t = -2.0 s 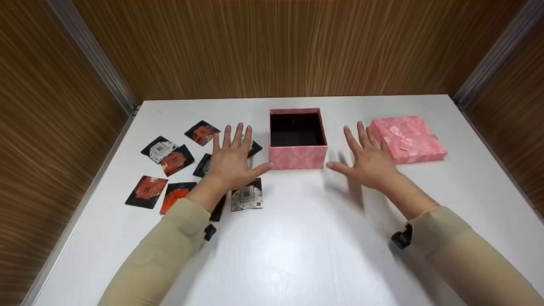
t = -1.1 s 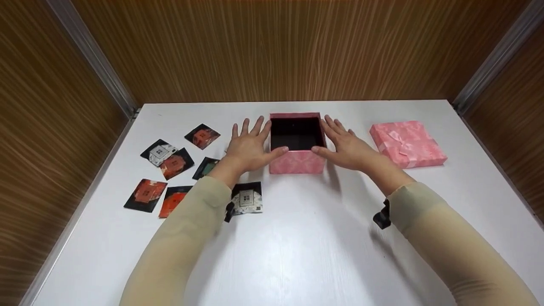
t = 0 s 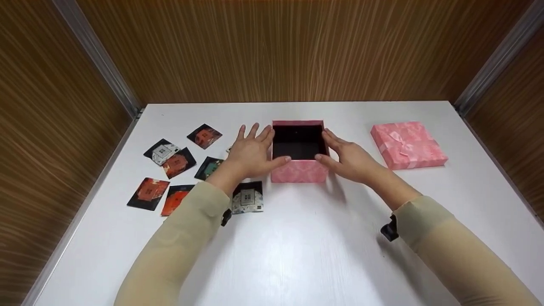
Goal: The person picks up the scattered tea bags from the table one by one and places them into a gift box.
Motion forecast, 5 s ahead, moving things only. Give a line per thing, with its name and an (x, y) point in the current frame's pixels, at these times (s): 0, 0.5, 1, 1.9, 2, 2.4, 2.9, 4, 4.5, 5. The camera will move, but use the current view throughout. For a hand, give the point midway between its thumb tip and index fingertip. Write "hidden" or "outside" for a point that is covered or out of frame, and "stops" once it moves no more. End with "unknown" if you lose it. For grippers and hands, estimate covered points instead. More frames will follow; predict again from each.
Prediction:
open pink gift box: (299, 152) (300, 157) (300, 166) (302, 182) (302, 183) (302, 189) stops
left hand: (286, 141) (286, 147) (286, 157) (286, 174) (286, 176) unknown
right hand: (324, 142) (325, 149) (327, 159) (331, 178) (331, 180) (332, 185) (333, 186) (330, 181) stops

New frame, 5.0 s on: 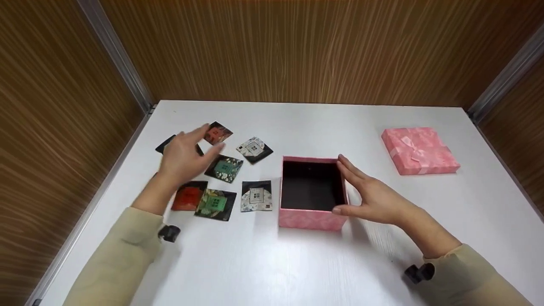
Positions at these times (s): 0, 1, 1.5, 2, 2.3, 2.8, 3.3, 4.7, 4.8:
red and black tea bag: (161, 187) (161, 188) (162, 188) (161, 190) (156, 186) (173, 161) (239, 153) (318, 177) (320, 178)
left hand: (220, 135) (168, 176) (169, 180) (168, 179) (164, 176) (177, 151) (239, 145) (323, 175) (324, 176)

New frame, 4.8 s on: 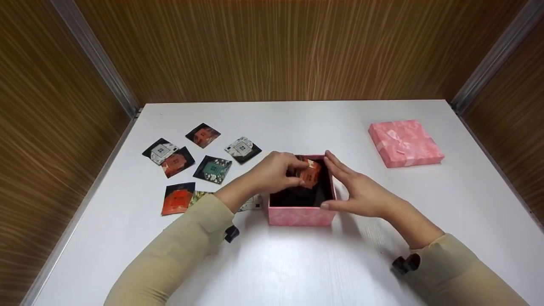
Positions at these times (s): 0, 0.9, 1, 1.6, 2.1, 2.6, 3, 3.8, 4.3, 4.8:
red and black tea bag: (307, 175) (311, 180) (311, 181) (311, 184) (311, 187) (307, 189) stops
left hand: (312, 173) (315, 182) (316, 181) (311, 189) (311, 189) (295, 151) (225, 125) (168, 140) (164, 145) (162, 150)

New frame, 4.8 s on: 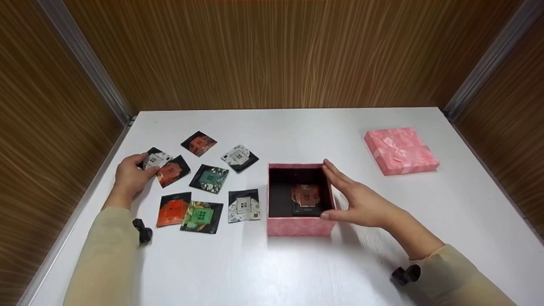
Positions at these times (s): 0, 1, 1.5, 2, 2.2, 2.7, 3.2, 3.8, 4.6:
white and black tea bag: (156, 161) (149, 161) (153, 144) (220, 137) (259, 157) (294, 180) (307, 194) (310, 198) (310, 199)
left hand: (157, 159) (152, 158) (155, 140) (221, 134) (259, 150) (301, 174) (313, 185) (313, 192) (312, 191)

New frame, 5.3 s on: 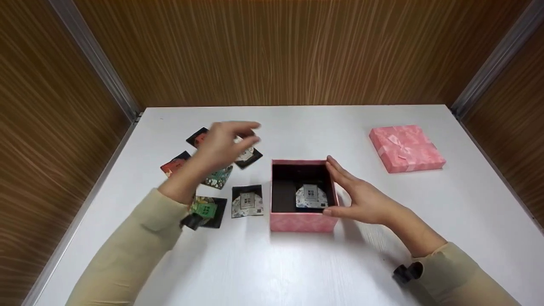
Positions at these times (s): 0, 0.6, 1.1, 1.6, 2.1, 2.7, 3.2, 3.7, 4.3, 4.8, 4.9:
red and black tea bag: (174, 164) (174, 164) (174, 164) (179, 165) (180, 165) (178, 167) (176, 164) (183, 141) (240, 136) (276, 155) (280, 159)
left hand: (265, 132) (186, 135) (177, 150) (184, 155) (185, 158) (185, 158) (182, 152) (186, 131) (239, 130) (275, 150) (280, 154)

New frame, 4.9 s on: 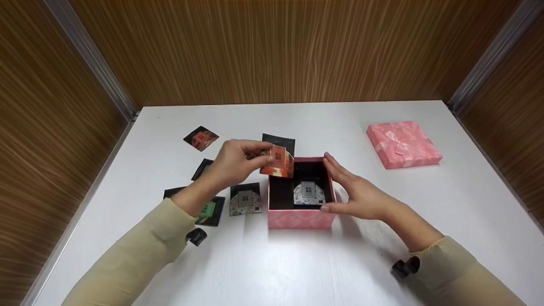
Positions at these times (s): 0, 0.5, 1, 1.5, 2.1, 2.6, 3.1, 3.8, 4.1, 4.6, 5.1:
red and black tea bag: (277, 156) (293, 172) (301, 180) (307, 185) (309, 189) stops
left hand: (277, 151) (296, 168) (306, 174) (312, 182) (309, 189) (309, 192) (308, 186) (260, 133) (221, 142) (186, 171) (181, 191)

